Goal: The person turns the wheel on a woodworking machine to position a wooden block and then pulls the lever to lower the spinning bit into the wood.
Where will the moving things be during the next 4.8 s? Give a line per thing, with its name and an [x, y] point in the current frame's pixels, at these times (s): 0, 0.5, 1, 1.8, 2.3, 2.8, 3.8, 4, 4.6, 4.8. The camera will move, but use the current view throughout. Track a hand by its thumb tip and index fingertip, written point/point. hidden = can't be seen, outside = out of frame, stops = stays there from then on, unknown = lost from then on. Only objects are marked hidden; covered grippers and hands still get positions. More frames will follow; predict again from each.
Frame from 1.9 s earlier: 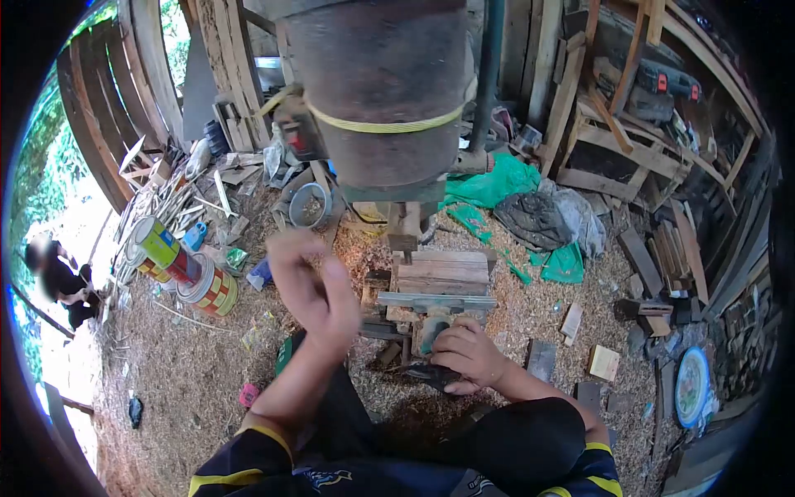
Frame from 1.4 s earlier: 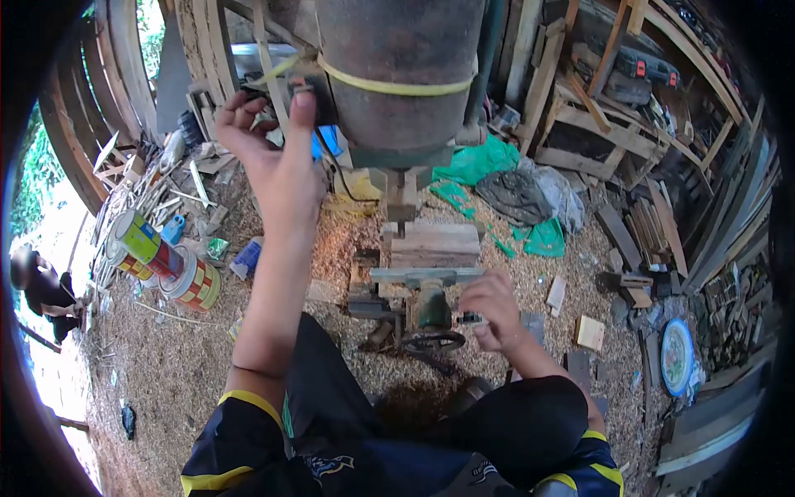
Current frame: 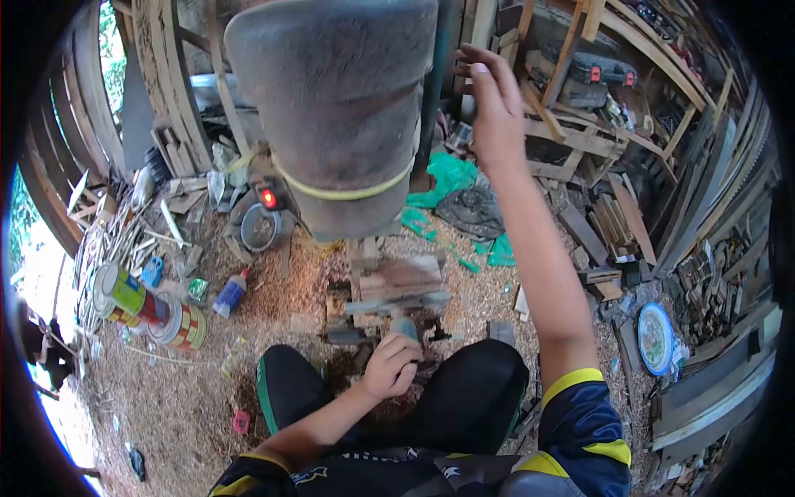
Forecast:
black machine handwheel: [401, 367] [406, 361] [408, 360] [410, 359] [419, 350] [416, 356] stops
long metal lever with black grip: [436, 81] [433, 68] [434, 61] [437, 48] [439, 46] [436, 57] [437, 60] [438, 56] [441, 45] [444, 40]
gray mortiser motor head: [340, 118] [340, 118] [340, 118] [340, 118] [340, 118] [340, 118] [325, 136] [326, 135] [334, 134] [338, 137]
right hand: [477, 66]/[461, 54] outside unknown

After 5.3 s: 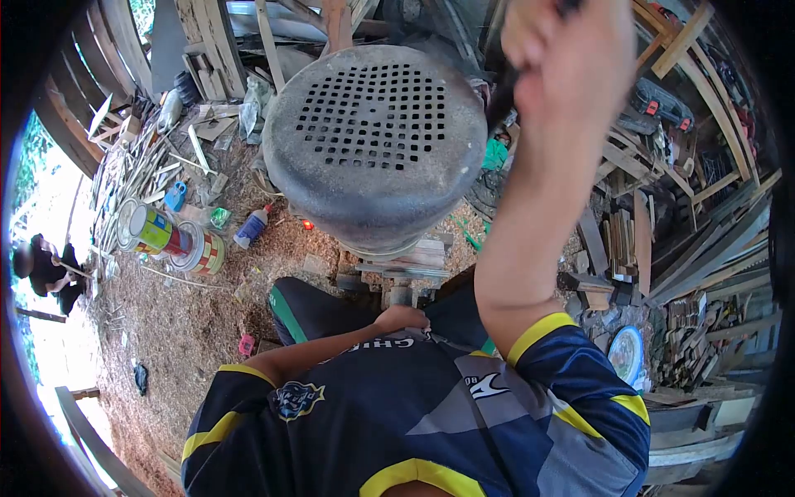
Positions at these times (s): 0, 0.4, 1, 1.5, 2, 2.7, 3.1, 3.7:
long metal lever with black grip: [503, 96] [500, 131] [504, 130] [503, 135] [502, 144] [503, 166] [504, 173] [500, 161]
gray mortiser motor head: [376, 153] [371, 180] [373, 183] [370, 183] [368, 186] [367, 192] [371, 184] [374, 174]
right hand: outside outside/[562, 13] outside/[564, 17] outside/[577, 21] outside/[588, 27] [662, 13]/[594, 50] [653, 46]/[589, 78] [625, 17]/[570, 53]

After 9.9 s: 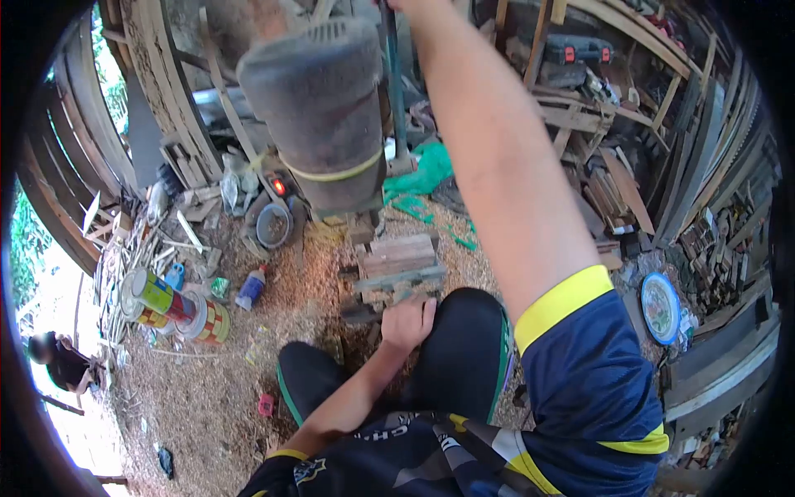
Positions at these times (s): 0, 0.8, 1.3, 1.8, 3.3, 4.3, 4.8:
long metal lever with black grip: hidden [400, 75] [396, 92] [392, 87] [390, 62] [375, 124] [373, 139]
gray mortiser motor head: hidden [324, 118] [329, 130] [323, 135] [302, 80] [302, 130] [298, 131]

